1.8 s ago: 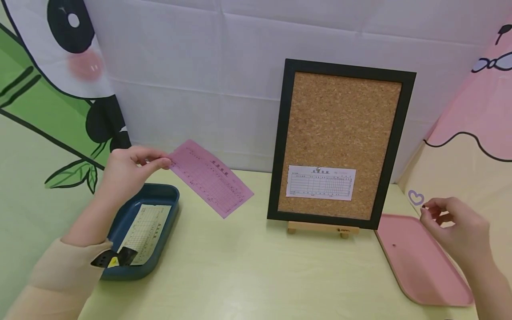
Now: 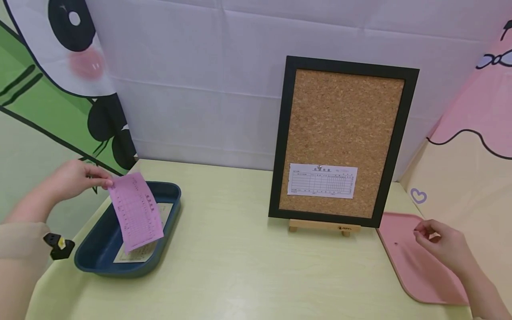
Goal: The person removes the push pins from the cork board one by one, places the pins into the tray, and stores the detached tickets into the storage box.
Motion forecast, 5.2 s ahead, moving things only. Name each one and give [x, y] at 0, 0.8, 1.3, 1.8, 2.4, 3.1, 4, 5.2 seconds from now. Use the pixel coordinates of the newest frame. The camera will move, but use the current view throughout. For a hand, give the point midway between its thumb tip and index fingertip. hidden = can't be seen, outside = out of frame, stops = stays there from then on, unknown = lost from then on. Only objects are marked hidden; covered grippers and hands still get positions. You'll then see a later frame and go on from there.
pink paper ticket: [135, 212] [143, 228] [148, 230] stops
small push pin: [416, 231] [409, 240] hidden hidden hidden [404, 250] stops
left hand: [109, 184] [125, 198] [136, 201] [142, 202] [143, 202] [153, 188] [174, 173] [213, 173]
right hand: [408, 232] [400, 240] [395, 242] [394, 245] [396, 246] [405, 233] [404, 208] [368, 189]

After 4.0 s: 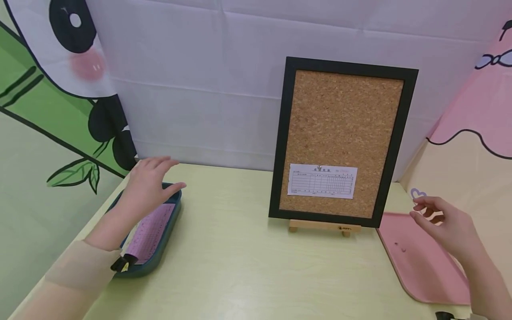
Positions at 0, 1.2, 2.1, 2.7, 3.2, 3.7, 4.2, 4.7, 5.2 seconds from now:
left hand: [175, 174] [213, 174] [256, 181] [274, 177] [282, 173] [287, 173] stops
right hand: [404, 208] [368, 189] [334, 182] [318, 174] [315, 169] stops

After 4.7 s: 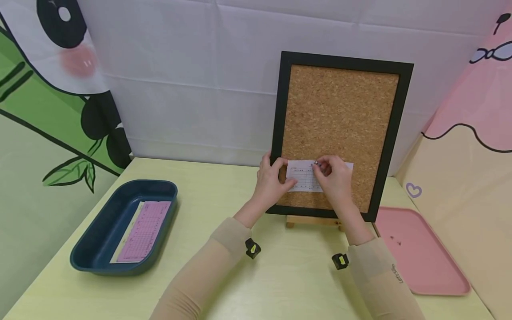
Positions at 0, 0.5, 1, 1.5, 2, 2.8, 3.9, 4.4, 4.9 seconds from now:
white paper ticket: [318, 176] [319, 176] [319, 176] [318, 176] [319, 176] [319, 177] [311, 175] [304, 172] [300, 171]
small push pin: [315, 162] [315, 162] [315, 162] [316, 162] [316, 162] [318, 163] [326, 161] [338, 161] [352, 166]
left hand: [285, 173] [283, 172] [283, 172] [283, 171] [283, 171] [283, 171] [276, 171] [270, 168] [264, 167]
right hand: [308, 164] [309, 164] [310, 164] [310, 165] [310, 164] [312, 165] [321, 162] [332, 164] [347, 166]

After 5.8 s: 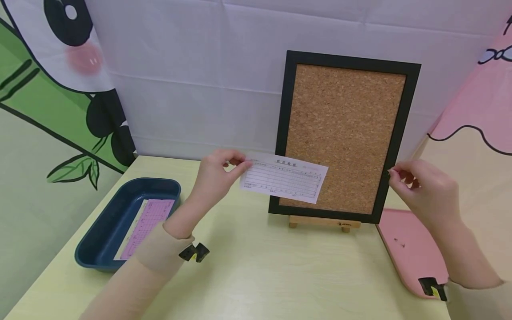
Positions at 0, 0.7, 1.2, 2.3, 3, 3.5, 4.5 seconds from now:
white paper ticket: [285, 179] [255, 181] [229, 184] [160, 194] [129, 213] [141, 224] [146, 232]
small push pin: [390, 172] [410, 179] [418, 190] [417, 206] [412, 219] [407, 227] [404, 234]
left hand: [243, 164] [214, 161] [192, 164] [133, 165] [124, 177] [142, 190] [155, 201]
right hand: [388, 172] [409, 181] [415, 191] [413, 208] [406, 221] [400, 227] [396, 235]

